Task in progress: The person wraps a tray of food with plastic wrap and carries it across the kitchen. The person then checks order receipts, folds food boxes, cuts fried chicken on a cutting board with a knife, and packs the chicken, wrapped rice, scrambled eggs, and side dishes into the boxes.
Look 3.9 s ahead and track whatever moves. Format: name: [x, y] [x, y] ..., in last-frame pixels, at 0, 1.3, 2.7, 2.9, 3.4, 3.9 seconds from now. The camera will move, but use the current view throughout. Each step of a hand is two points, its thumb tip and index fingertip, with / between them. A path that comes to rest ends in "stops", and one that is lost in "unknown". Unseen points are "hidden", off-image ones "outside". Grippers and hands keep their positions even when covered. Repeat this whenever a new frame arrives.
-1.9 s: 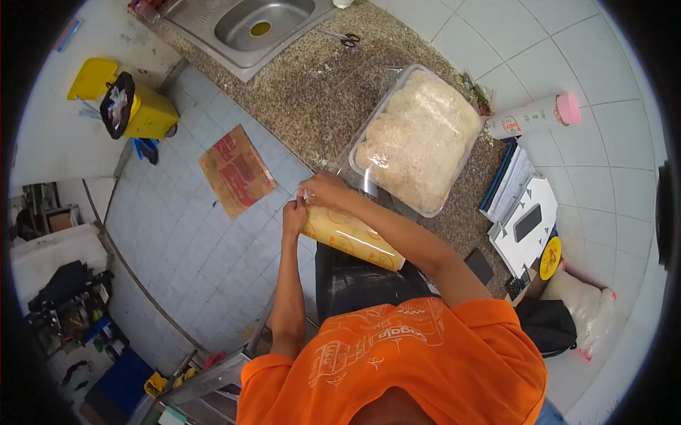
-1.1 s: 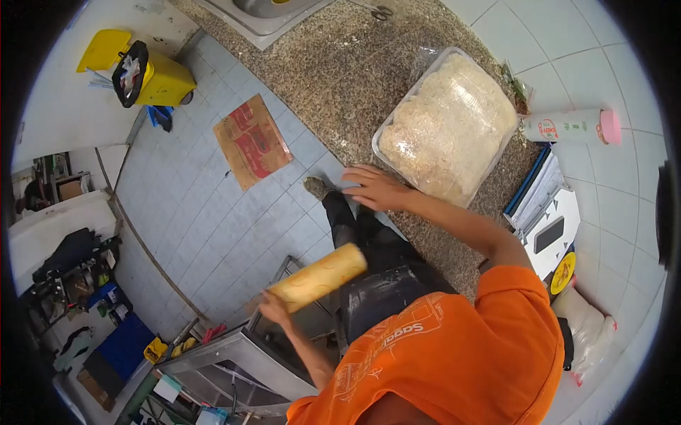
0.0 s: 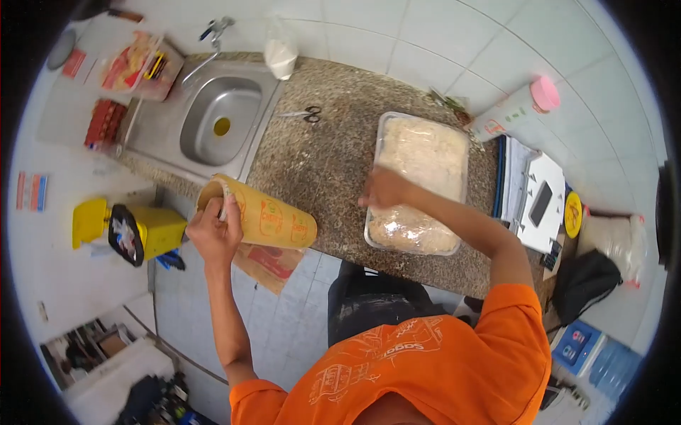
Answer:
yellow plastic wrap roll: [259, 216] [265, 198] [273, 189] [273, 189] [273, 189] hidden
plastic-wrapped food tray: [418, 184] [410, 185] [434, 257] [379, 297] [191, 332] [149, 374]
left hand: [227, 192]/[225, 206] [269, 196]/[246, 201] [361, 243]/[358, 247] [311, 287]/[317, 290] [173, 361]/[182, 358] [154, 404]/[159, 404]
right hand: [363, 201]/[373, 195] [458, 225]/[461, 214] [513, 262]/[525, 251] [463, 295]/[469, 278] [171, 327]/[179, 324] [117, 363]/[117, 356]

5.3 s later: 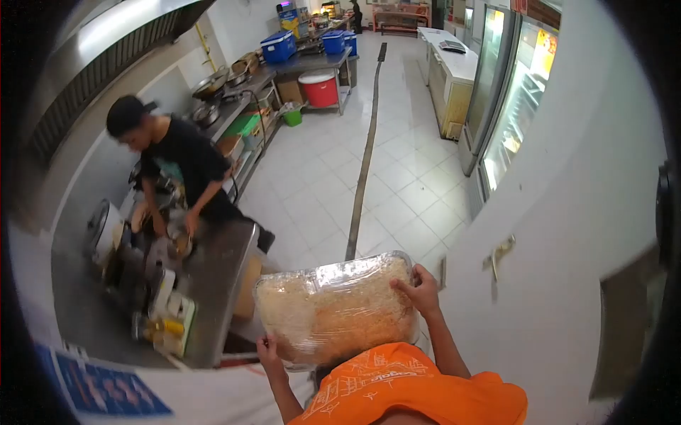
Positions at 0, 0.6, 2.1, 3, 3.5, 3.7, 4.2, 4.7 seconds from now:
plastic-wrapped food tray: [335, 309] [382, 83] [452, 59] [443, 37] hidden hidden hidden hidden
left hand: [268, 332]/[272, 335] [324, 126]/[324, 132] [446, 61]/[442, 64] [410, 33]/[410, 34] [380, 56]/[378, 56] [380, 53]/[379, 54] [376, 26]/[375, 28] [376, 37]/[375, 39]
right hand: [392, 279]/[413, 281] [404, 115]/[416, 126] [467, 74]/[471, 82] [425, 44]/[426, 46] [403, 28]/[403, 29] [403, 39]/[404, 41] [408, 43]/[407, 44] [397, 28]/[397, 30]

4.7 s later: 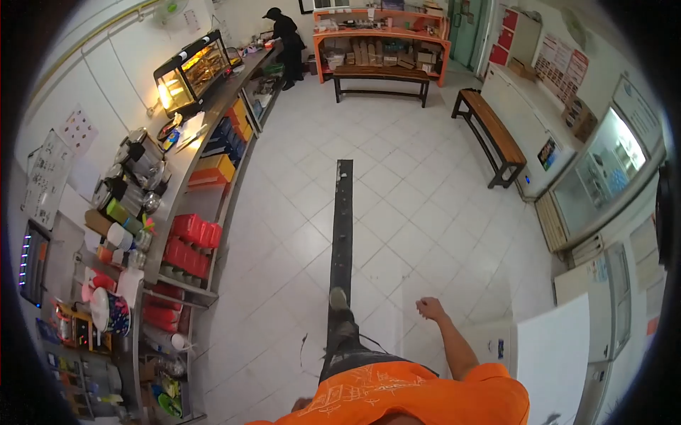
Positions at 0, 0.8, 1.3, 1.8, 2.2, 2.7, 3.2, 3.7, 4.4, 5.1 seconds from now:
receipt piece with black header: hidden hidden hidden hidden hidden [347, 15] [348, 18] [349, 20] [351, 8] [332, 8]
receipt piece with QR code: hidden hidden hidden hidden hidden hidden hidden hidden [351, 15] [337, 13]
left hand: [310, 399]/[307, 404] [293, 123]/[292, 131] [291, 151]/[286, 159] [293, 56]/[292, 60] [300, 76]/[299, 79] [313, 38]/[312, 39] [348, 20]/[347, 20] [355, 26]/[350, 26] [349, 16]/[351, 17] [334, 13]/[334, 13]
right hand: [418, 299]/[419, 306] [376, 170]/[377, 172] [354, 93]/[354, 96] [347, 89]/[348, 91] [344, 57]/[344, 59] [348, 31]/[348, 33] [354, 20]/[356, 20] [351, 21]/[351, 21] [353, 12]/[353, 13] [335, 12]/[336, 13]

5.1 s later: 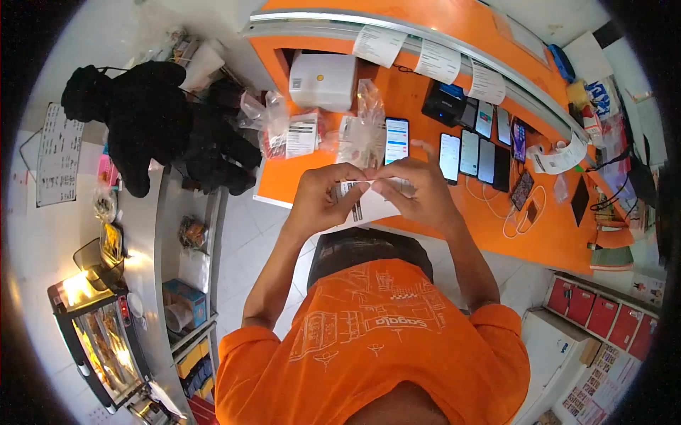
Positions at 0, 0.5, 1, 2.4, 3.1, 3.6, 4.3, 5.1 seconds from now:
receipt piece with black header: [349, 203] [339, 227] [302, 228] [440, 229] [301, 302] [189, 353] [116, 367] [76, 351]
receipt piece with QR code: [385, 202] [380, 234] [411, 231] [518, 101] [477, 108] hidden hidden hidden
left hand: [365, 183]/[363, 177] [352, 200]/[351, 195] [320, 199]/[321, 198] [429, 202]/[433, 192] [293, 280]/[292, 271] [192, 355]/[188, 353] [121, 367]/[121, 365] [79, 351]/[79, 348]
right hand: [377, 183]/[378, 179] [369, 194]/[369, 202] [400, 206]/[402, 212] [534, 121]/[530, 90] [427, 124]/[420, 99] [183, 339]/[184, 334] [107, 365]/[104, 364] [71, 351]/[70, 355]

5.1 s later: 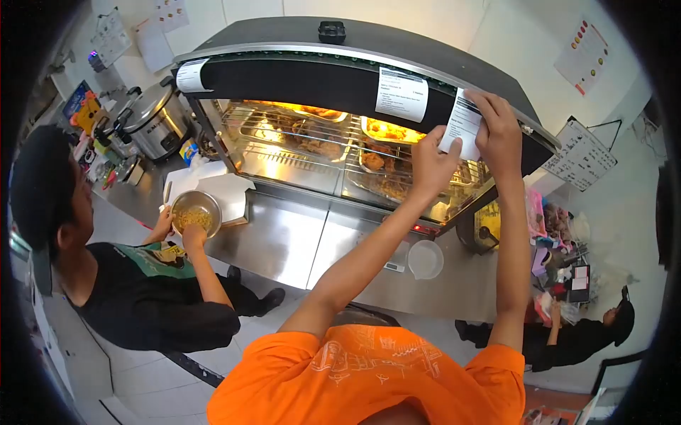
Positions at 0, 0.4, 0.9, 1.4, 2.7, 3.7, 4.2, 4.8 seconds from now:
receipt piece with black header: [464, 124] [471, 123] [463, 115] [415, 94] [417, 89] [417, 89] [417, 89] hidden
white printed order receipt: [401, 93] [401, 93] [389, 88] [290, 69] [293, 73] [293, 73] [293, 73] hidden
left hand: [461, 139]/[458, 134] [457, 153]/[453, 139] [396, 93]/[383, 70] [279, 74]/[287, 51] [303, 334]/[305, 327] [236, 421]/[238, 420] [218, 393]/[220, 392] [168, 366]/[166, 364]
right hand: [485, 115]/[474, 92] [492, 130]/[484, 100] [485, 131]/[477, 98] [445, 116]/[432, 80] [410, 159]/[403, 155] [268, 360]/[268, 357] [303, 339]/[307, 339] [227, 349]/[230, 345]

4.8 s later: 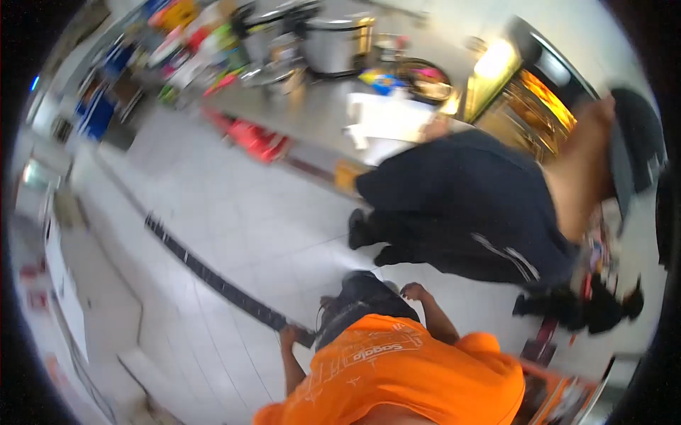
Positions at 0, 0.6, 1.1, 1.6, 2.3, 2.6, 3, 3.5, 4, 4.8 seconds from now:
dark blue paper food box: hidden hidden [231, 4] [231, 4] [257, 10] [255, 10] [253, 8] [251, 6] outside [191, 19]
left hand: [297, 325]/[293, 323] [201, 259]/[205, 260] [164, 188]/[167, 189] [167, 81]/[169, 78] [214, 10]/[214, 11] [252, 17]/[254, 19] [252, 17]/[253, 19] [253, 16]/[256, 17] [236, 9]/[239, 9] [191, 33]/[190, 32]
right hand: [403, 296]/[402, 293] [269, 173]/[274, 175] [189, 77]/[191, 79] [210, 27]/[212, 28] [253, 19]/[259, 19] [251, 23]/[256, 21] [250, 15]/[254, 16] [245, 9]/[248, 10] outside [188, 18]/[190, 18]

